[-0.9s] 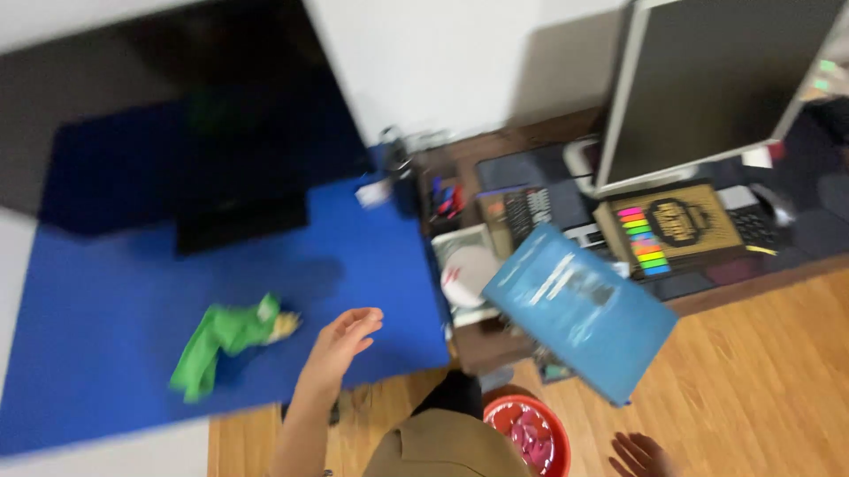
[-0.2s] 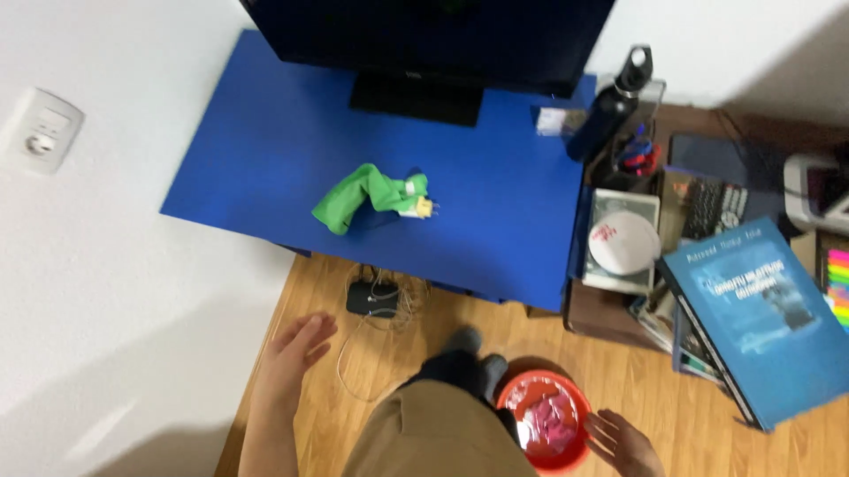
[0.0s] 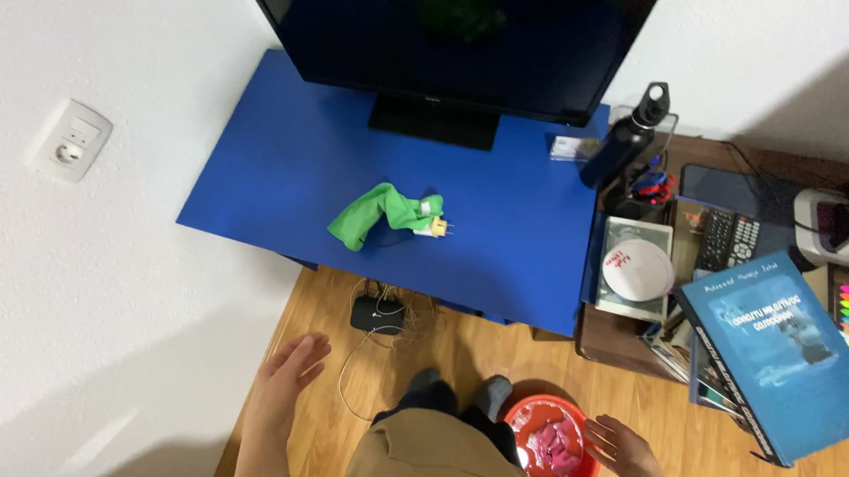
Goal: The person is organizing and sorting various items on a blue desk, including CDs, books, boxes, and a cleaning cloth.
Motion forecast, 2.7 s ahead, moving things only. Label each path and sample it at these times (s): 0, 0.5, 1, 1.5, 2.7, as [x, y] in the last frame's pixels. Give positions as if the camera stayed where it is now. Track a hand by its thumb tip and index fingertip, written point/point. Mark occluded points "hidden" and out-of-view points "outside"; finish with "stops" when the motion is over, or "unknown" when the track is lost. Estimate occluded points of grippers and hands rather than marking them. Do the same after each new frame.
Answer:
green cleaning cloth: [381, 209] [381, 209] [385, 203] [390, 185] [442, 229]
white and yellow charger with black cable: [434, 228] [434, 228] [440, 229] [453, 246] [678, 234]
left hand: [310, 338]/[325, 337] [253, 326]/[267, 323] [378, 230]/[375, 228] [355, 191]/[358, 186] [427, 230]/[428, 219]
right hand: [603, 416]/[596, 421] [478, 330]/[475, 335] [434, 247]/[448, 227] [442, 257]/[461, 247] [679, 256]/[690, 259]

